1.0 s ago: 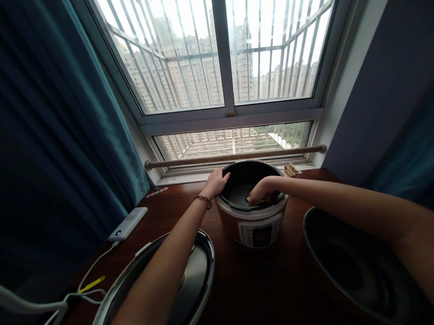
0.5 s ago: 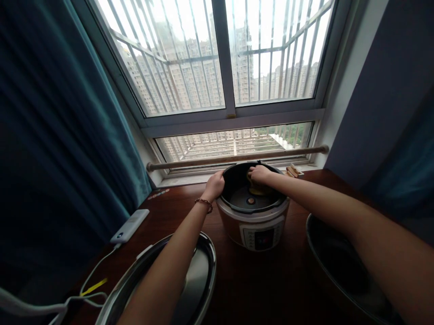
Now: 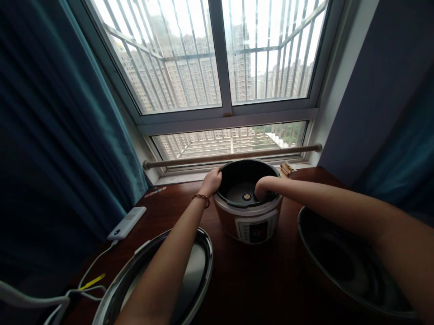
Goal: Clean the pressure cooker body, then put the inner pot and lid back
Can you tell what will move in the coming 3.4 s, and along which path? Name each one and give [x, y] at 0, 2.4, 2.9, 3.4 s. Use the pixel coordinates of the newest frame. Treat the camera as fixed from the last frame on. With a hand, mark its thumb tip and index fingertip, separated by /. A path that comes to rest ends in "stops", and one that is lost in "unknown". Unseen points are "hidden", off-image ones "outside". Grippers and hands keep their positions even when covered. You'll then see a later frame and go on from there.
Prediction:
yellow and grey cleaning cloth: hidden hidden [249, 179] [243, 199]

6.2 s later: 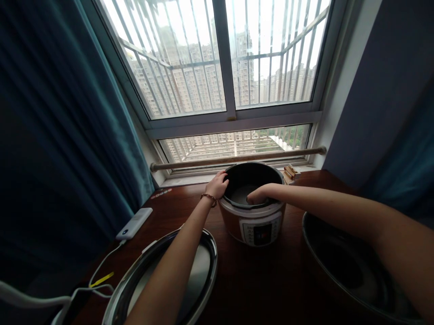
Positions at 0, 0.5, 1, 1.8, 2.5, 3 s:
yellow and grey cleaning cloth: [250, 201] [246, 176] hidden hidden [251, 200] [261, 187]
right hand: [251, 213]/[252, 212] [251, 178]/[250, 179] unknown

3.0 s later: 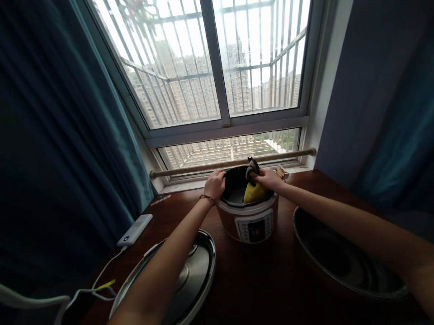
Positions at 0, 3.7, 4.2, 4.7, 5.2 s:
yellow and grey cleaning cloth: [254, 187] hidden hidden [236, 193] [240, 184]
right hand: [252, 178]/[252, 178] [268, 175]/[263, 177] [268, 175]/[264, 178] [267, 174]/[264, 178] [253, 182]/[254, 176]

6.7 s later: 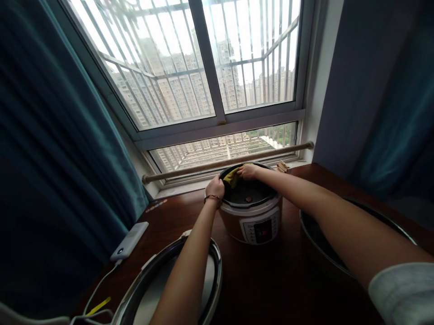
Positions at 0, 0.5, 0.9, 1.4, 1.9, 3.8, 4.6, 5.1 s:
yellow and grey cleaning cloth: [251, 198] [250, 199] [267, 186] [261, 166] [242, 202] [222, 173] [242, 211] [280, 231]
left hand: [220, 179]/[223, 178] [219, 178]/[222, 177] [220, 179]/[222, 177] [220, 180]/[222, 177] [222, 175]/[224, 172] [222, 179]/[223, 179] [245, 222]/[244, 210] [284, 225]/[283, 219]

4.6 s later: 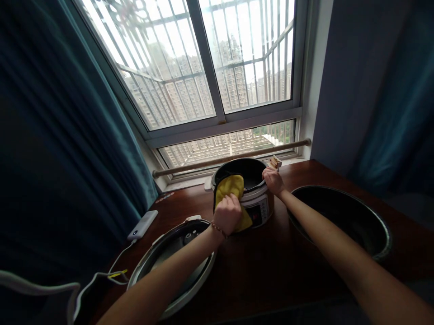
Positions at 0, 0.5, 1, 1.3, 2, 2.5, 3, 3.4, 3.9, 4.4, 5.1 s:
yellow and grey cleaning cloth: [232, 197] [260, 211] [266, 196] [275, 186] [275, 179] [258, 208] [272, 190] [254, 160] [266, 174] [259, 212] [223, 204]
left hand: [234, 204]/[235, 196] [265, 207]/[266, 203] [237, 178]/[239, 174] [220, 185]/[213, 179] [220, 186]/[213, 178] [219, 186]/[213, 178] [220, 186]/[213, 179] [219, 186]/[213, 179] [219, 186]/[213, 179] [219, 185]/[213, 180] [223, 187]/[229, 185]
right hand: [263, 173]/[263, 182] [272, 193]/[265, 187] [255, 194]/[260, 180] [265, 178]/[267, 170] [264, 166]/[264, 166] [243, 193]/[239, 195] [260, 169]/[258, 170] [244, 150]/[241, 151] [258, 165]/[259, 165] [247, 186]/[244, 185] [260, 174]/[259, 178]

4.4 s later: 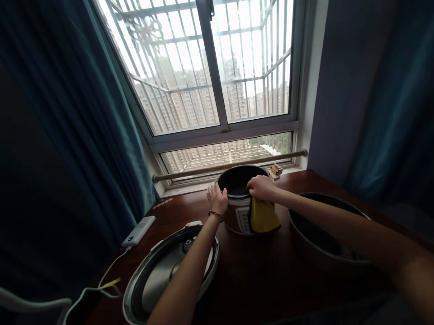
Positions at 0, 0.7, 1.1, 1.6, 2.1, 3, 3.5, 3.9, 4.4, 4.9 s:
yellow and grey cleaning cloth: [263, 215] [228, 207] [223, 179] [239, 167] [224, 180] [250, 210] [223, 208] [214, 201] [224, 241] [247, 241]
left hand: [223, 189]/[217, 184] [228, 190]/[233, 189] [221, 171]/[224, 172] [235, 171]/[237, 172] [223, 183]/[222, 185] [257, 206]/[260, 195] [224, 197]/[224, 194] [215, 185]/[213, 192] [227, 218]/[227, 224] [248, 214]/[254, 209]
right hand: [252, 190]/[248, 189] [263, 179]/[261, 183] [264, 179]/[265, 184] [264, 179]/[265, 183] [265, 180]/[265, 184] [265, 180]/[265, 184] [265, 180]/[265, 185] [265, 179]/[265, 184] [265, 179]/[265, 185] [275, 191]/[264, 200]

